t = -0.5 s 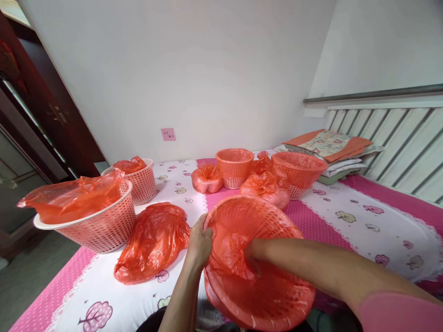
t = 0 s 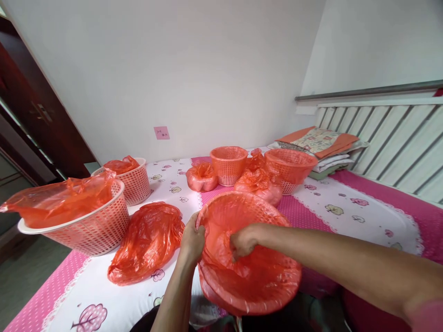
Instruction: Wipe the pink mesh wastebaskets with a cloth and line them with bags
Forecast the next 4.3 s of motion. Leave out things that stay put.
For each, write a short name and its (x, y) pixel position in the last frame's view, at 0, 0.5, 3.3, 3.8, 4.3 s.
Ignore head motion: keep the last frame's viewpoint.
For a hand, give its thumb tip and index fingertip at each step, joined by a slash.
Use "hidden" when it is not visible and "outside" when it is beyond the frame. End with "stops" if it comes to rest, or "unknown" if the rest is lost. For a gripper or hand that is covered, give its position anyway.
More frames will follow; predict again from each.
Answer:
pink mesh wastebasket: (248, 256) (244, 254) (241, 226) (227, 234) (225, 232)
red plastic liner bag: (246, 253) (242, 251) (244, 217) (227, 230) (225, 232)
left hand: (208, 225)/(209, 213) (208, 224)/(208, 213) (204, 227)/(206, 229) (184, 216)/(189, 213) (188, 219)/(184, 217)

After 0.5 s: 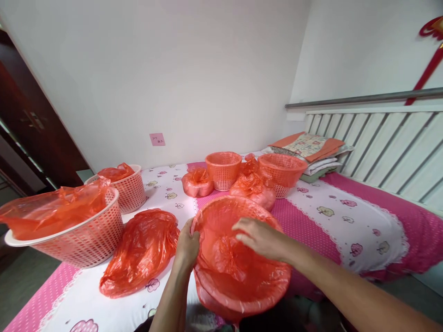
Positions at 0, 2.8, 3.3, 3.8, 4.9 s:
pink mesh wastebasket: (239, 258) (236, 231) (223, 239) (221, 236) (332, 203)
red plastic liner bag: (238, 255) (240, 221) (223, 235) (221, 236) (335, 194)
left hand: (204, 229)/(204, 219) (200, 233)/(203, 235) (180, 221)/(185, 218) (185, 224)/(180, 223) (209, 219)/(205, 222)

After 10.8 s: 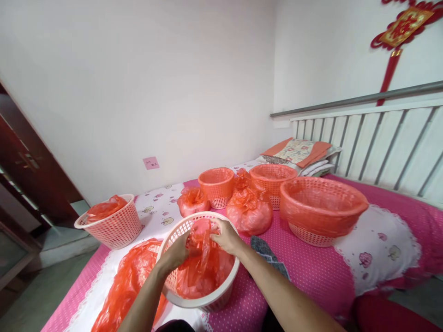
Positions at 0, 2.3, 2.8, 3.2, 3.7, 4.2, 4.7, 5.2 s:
pale pink mesh wastebasket: (199, 266) (201, 253) (203, 253) (206, 250) (207, 250) (208, 248) (205, 256) (210, 265)
filled red plastic bag: (204, 262) hidden (249, 192) (246, 192) (242, 193) (244, 196) (245, 192) (245, 192)
left hand: (202, 254)/(206, 235) (171, 235)/(168, 233) (172, 235)/(169, 233) (173, 235)/(169, 235) (174, 233)/(171, 233) (173, 233)/(170, 232) (174, 238)/(177, 230) (182, 237)/(182, 230)

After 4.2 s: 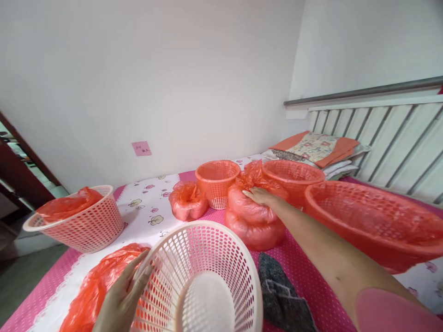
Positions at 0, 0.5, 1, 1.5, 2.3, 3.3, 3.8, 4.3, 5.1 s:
pale pink mesh wastebasket: (202, 279) (197, 297) (205, 321) (206, 319) (188, 285) stops
gray cleaning cloth: (284, 297) (284, 297) (284, 297) (284, 297) (269, 291) (276, 322) (279, 320) (278, 325) (280, 291)
left hand: (149, 262)/(149, 251) (150, 270)/(158, 251) (162, 273)/(165, 251) (162, 275)/(165, 250) (151, 274)/(147, 262) stops
right hand: (243, 187)/(248, 188) (251, 219)/(246, 209) (248, 267)/(245, 239) (266, 280)/(262, 247) (280, 307)/(264, 278) (278, 280)/(277, 268) (273, 292)/(263, 281) (272, 315)/(262, 292) (285, 273)/(276, 264)

